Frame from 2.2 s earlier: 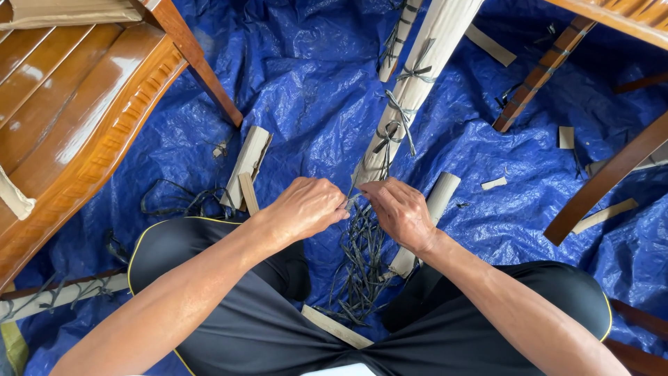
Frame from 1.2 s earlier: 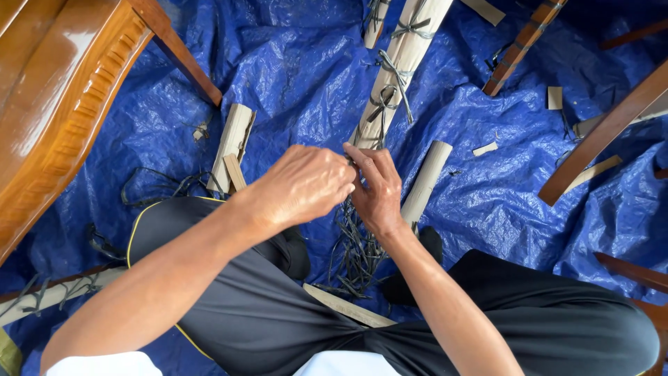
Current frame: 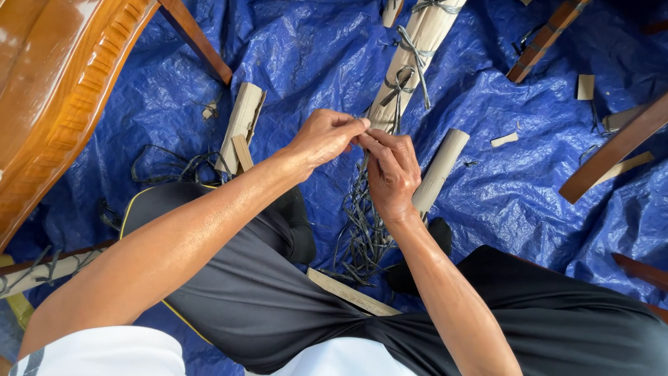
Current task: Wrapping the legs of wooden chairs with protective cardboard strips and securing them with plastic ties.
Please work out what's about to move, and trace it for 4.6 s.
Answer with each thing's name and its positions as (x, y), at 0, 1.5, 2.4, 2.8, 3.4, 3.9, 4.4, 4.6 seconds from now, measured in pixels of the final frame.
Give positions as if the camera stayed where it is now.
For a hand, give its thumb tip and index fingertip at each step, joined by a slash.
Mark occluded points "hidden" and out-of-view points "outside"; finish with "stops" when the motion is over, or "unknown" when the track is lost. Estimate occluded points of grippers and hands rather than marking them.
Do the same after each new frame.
dark plastic tie: (367, 129) (377, 116) (381, 120) (378, 124) (374, 130) (378, 128) stops
left hand: (368, 124)/(364, 144) (335, 73)/(345, 87) (371, 110)/(364, 103) (367, 114)/(361, 119) (373, 118)/(371, 127) (370, 125)/(362, 127) (368, 125)/(361, 125) (367, 123)/(366, 118)
right hand: (368, 144)/(363, 134) (374, 130)/(393, 120) (389, 132)/(389, 142) (375, 138)/(368, 144) (367, 136)/(358, 138) (371, 133)/(366, 134) (384, 133)/(371, 132) (387, 128)/(372, 127)

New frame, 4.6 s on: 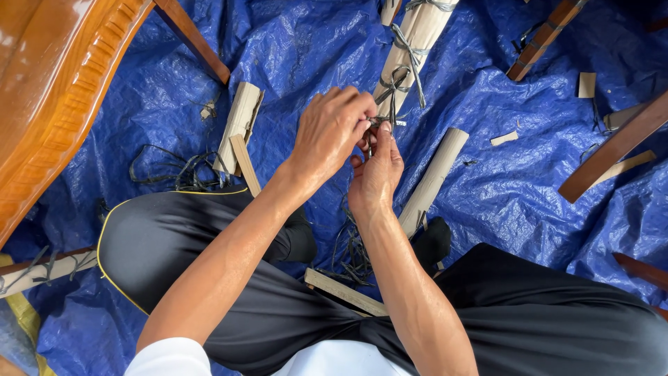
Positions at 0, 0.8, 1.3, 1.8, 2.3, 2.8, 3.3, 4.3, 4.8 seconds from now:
dark plastic tie: (381, 121) (377, 121) (392, 131) stops
dark plastic tie: hidden hidden hidden hidden hidden (398, 185) (433, 139) outside outside
left hand: (367, 120)/(365, 115) (354, 101)/(359, 98) (344, 96)/(345, 91) (335, 189)/(332, 184) (338, 187)/(336, 183) (346, 193)/(351, 180) (378, 240)/(379, 238) outside outside
right hand: (387, 124)/(372, 124) (393, 136)/(386, 139) (412, 183)/(407, 183) (389, 208)/(390, 207) (393, 208)/(396, 208) (392, 202)/(394, 202) (431, 151)/(430, 152) outside outside

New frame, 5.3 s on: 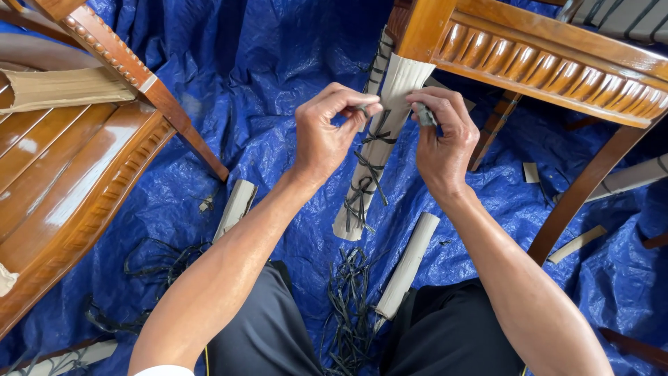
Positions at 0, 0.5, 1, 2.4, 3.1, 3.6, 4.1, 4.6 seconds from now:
dark plastic tie: (409, 109) (400, 109) (404, 101) (391, 98) (397, 105) (388, 94) (380, 102) (376, 101)
left hand: (376, 107)/(376, 98) (403, 117)/(403, 108) (386, 101)/(400, 89) (363, 78)/(371, 87) (387, 96)/(391, 80) (391, 98)/(385, 102) (375, 103)/(383, 87) (368, 97)/(363, 97)
right hand: (419, 106)/(412, 96) (404, 104)/(407, 97) (398, 102)/(394, 109) (411, 110)/(423, 116) (414, 108)/(422, 116) (399, 102)/(403, 101) (394, 105)/(397, 104) (386, 103)/(390, 103)

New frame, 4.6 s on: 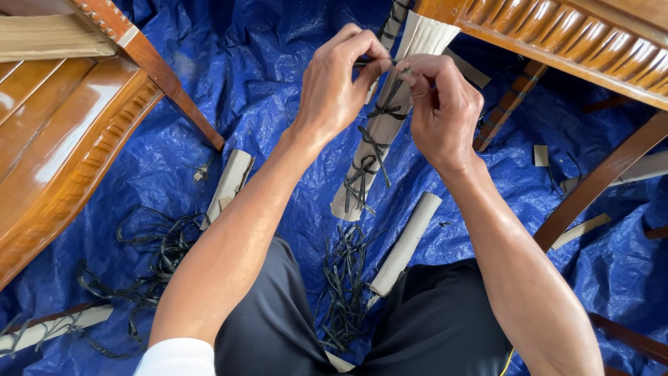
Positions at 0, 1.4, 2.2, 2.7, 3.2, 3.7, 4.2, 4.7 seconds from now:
dark plastic tie: (398, 66) (408, 69) (425, 70) (432, 68) (421, 69) stops
left hand: (388, 62)/(383, 60) (384, 49)/(395, 41) (413, 67)/(405, 57) (424, 57)/(422, 52) (408, 64)/(409, 56) (411, 52)/(407, 48) (404, 46)/(402, 41) (421, 76)/(422, 57)
right hand: (409, 68)/(413, 69) (411, 66)/(408, 65) (417, 71)/(424, 56) (429, 66)/(439, 64) (424, 65)/(441, 66) (434, 68)/(446, 72) (433, 72)/(444, 77) (436, 59)/(451, 70)

